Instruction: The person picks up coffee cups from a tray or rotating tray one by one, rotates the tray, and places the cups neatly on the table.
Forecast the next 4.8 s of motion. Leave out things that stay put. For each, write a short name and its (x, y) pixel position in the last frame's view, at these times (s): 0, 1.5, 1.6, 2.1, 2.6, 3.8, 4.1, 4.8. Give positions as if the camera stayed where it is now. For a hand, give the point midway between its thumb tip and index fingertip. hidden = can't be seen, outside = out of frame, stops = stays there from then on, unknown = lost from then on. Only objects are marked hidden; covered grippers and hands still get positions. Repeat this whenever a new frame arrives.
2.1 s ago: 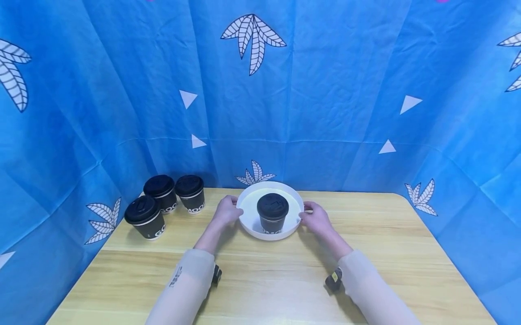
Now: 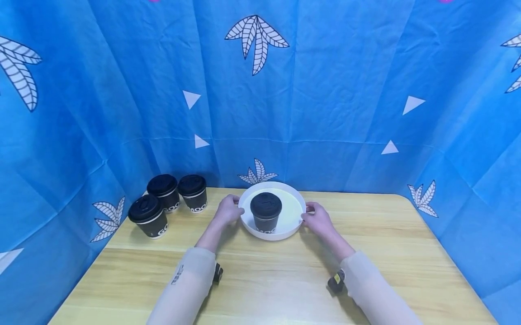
black lidded coffee cup: (266, 212) (260, 209) stops
left hand: (236, 206) (236, 210) (236, 209) (235, 207) (235, 206) (246, 208) (249, 207) (253, 207)

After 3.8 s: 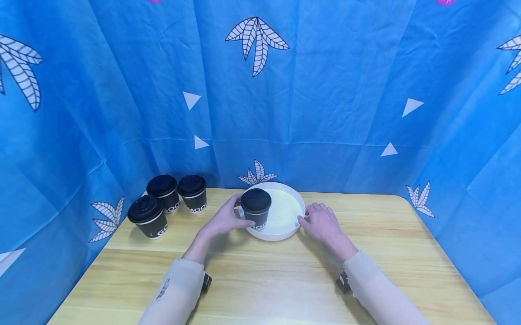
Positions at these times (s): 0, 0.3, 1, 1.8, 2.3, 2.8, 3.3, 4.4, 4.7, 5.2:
black lidded coffee cup: (256, 209) (256, 208) (256, 208) (253, 204) (249, 201) (241, 201) (231, 202) (200, 208) (191, 211) (186, 216)
left hand: (246, 209) (248, 208) (253, 208) (250, 204) (246, 201) (238, 201) (228, 202) (195, 209) (187, 213) (182, 218)

